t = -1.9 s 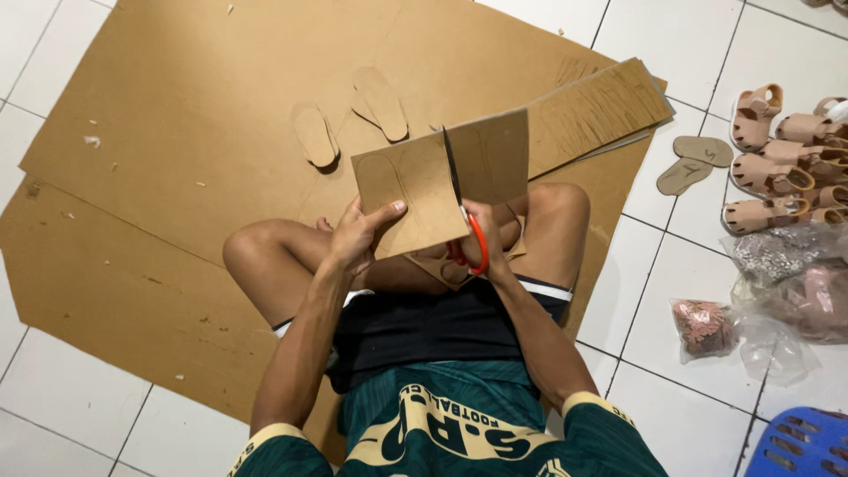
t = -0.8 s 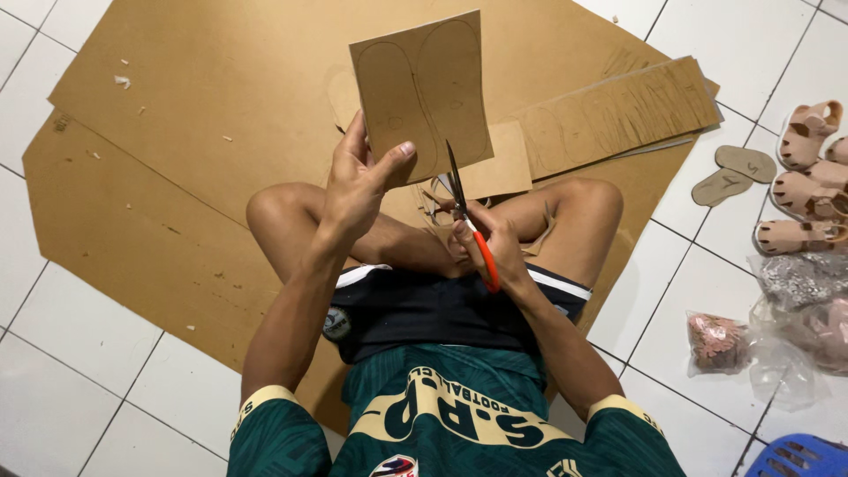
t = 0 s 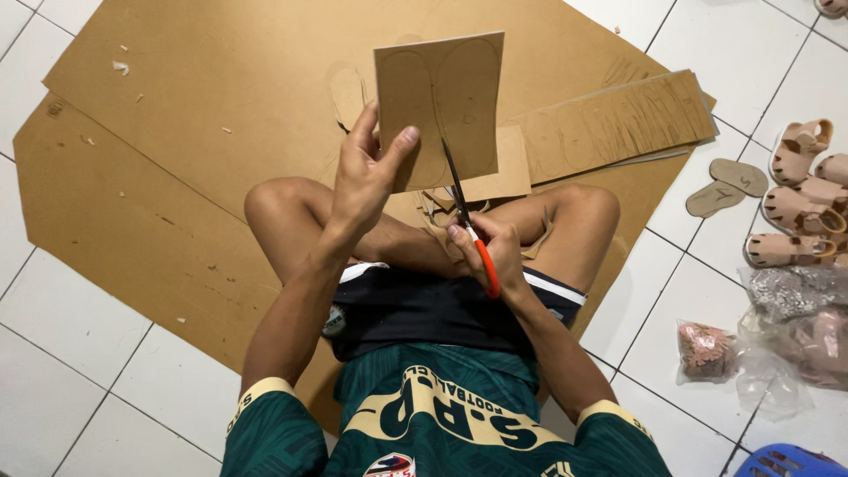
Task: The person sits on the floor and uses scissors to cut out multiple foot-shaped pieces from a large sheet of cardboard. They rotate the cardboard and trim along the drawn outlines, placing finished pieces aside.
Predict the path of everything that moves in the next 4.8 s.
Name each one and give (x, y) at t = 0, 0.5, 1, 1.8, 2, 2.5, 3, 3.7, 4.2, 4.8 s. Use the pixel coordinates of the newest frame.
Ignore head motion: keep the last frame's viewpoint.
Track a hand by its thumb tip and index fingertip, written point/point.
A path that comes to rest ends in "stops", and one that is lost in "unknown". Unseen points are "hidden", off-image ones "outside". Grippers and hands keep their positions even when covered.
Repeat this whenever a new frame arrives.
orange-handled scissors: (464, 215) (471, 218) (470, 228) (488, 247) (494, 255) (493, 239) (499, 204) (503, 215) (493, 164) (495, 162)
cardboard piece with sole outline: (419, 117) (431, 138) (432, 163) (445, 173) (452, 185) (452, 164) (458, 123) (460, 133) (464, 151) (466, 159)
narrow cardboard piece with sole outline: (470, 109) (485, 130) (483, 144) (497, 149) (507, 155) (502, 131) (518, 77) (518, 84) (525, 101) (530, 103)
left hand: (418, 131)/(412, 97) (430, 153)/(427, 122) (421, 154)/(416, 124) (441, 134)/(441, 122) (452, 145)/(450, 133) (450, 113)/(454, 109) (457, 59)/(456, 68) (456, 70)/(455, 74) (466, 89)/(466, 96) (467, 95)/(468, 112)
right hand: (451, 226)/(451, 229) (454, 224)/(453, 228) (458, 234)/(450, 213) (460, 221)/(455, 220) (453, 226)/(457, 213) (465, 199)/(456, 201) (468, 151)/(464, 139) (464, 163)/(466, 155) (470, 169)/(470, 167) (471, 164)/(474, 158)

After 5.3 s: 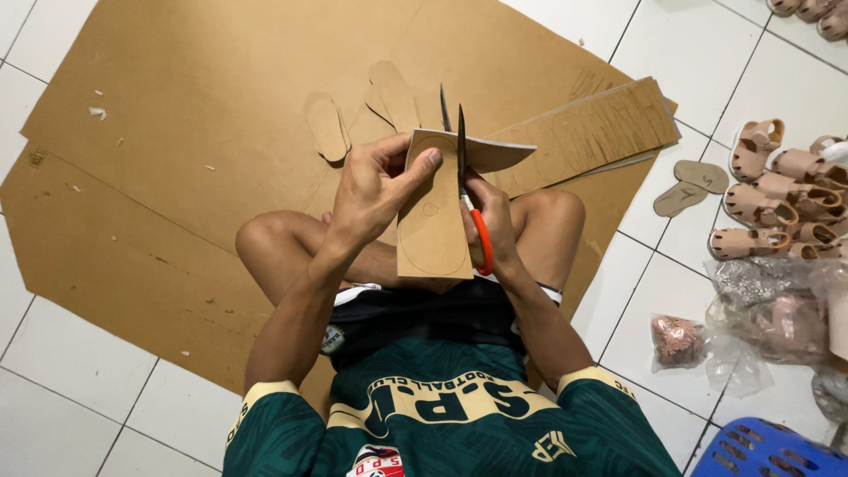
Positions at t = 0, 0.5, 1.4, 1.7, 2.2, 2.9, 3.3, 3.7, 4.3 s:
cardboard piece with sole outline: (432, 207) (424, 214) (395, 215) (393, 171) (386, 171) (379, 172) (376, 175) (376, 173) (376, 164)
narrow cardboard piece with sole outline: (496, 155) (492, 167) (480, 188) (477, 168) (473, 166) (464, 166) (442, 144) (443, 140) (460, 140)
left hand: (435, 155)/(438, 162) (436, 161)/(444, 163) (420, 173)/(417, 182) (440, 175)/(387, 123) (426, 161)/(404, 124) (422, 162)/(409, 125) (420, 169)/(414, 130) (422, 171)/(418, 132) (421, 169)/(421, 130)
right hand: (456, 196)/(447, 183) (450, 202)/(447, 196) (450, 216)/(449, 210) (441, 188)/(439, 194) (439, 186)/(440, 185) (437, 191)/(437, 189) (435, 197)/(439, 199) (437, 198)/(441, 201) (443, 200)/(438, 195)

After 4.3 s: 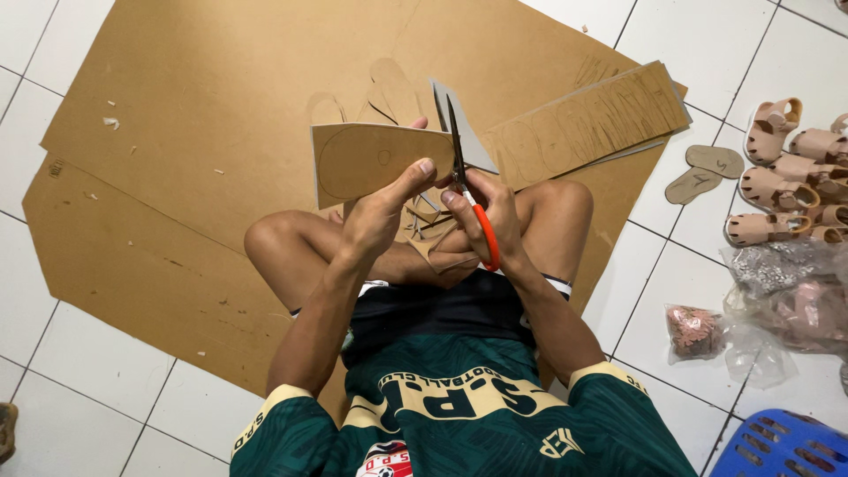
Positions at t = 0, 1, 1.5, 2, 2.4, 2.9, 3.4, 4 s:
orange-handled scissors: (462, 186) (460, 192) (460, 187) (459, 196) (459, 200) (463, 200) (469, 200) (468, 209)
cardboard piece with sole outline: (379, 160) (371, 137) (381, 124) (381, 118) (389, 111) (402, 122) (418, 144) (422, 155)
narrow cardboard piece with sole outline: (462, 133) (454, 112) (463, 92) (473, 134) (481, 166) stops
left hand: (424, 163)/(424, 124) (419, 162)/(417, 161) (421, 155)/(423, 150) (415, 156)/(417, 149) (404, 145)/(399, 123) (418, 151)/(414, 133) (426, 150)/(414, 132) (421, 139)/(413, 127)
right hand: (447, 194)/(443, 189) (447, 202)/(446, 202) (442, 195)/(441, 194) (442, 205)/(439, 203) (441, 207)/(446, 211) (446, 206)/(445, 205) (451, 204)/(444, 193) (453, 205)/(448, 206)

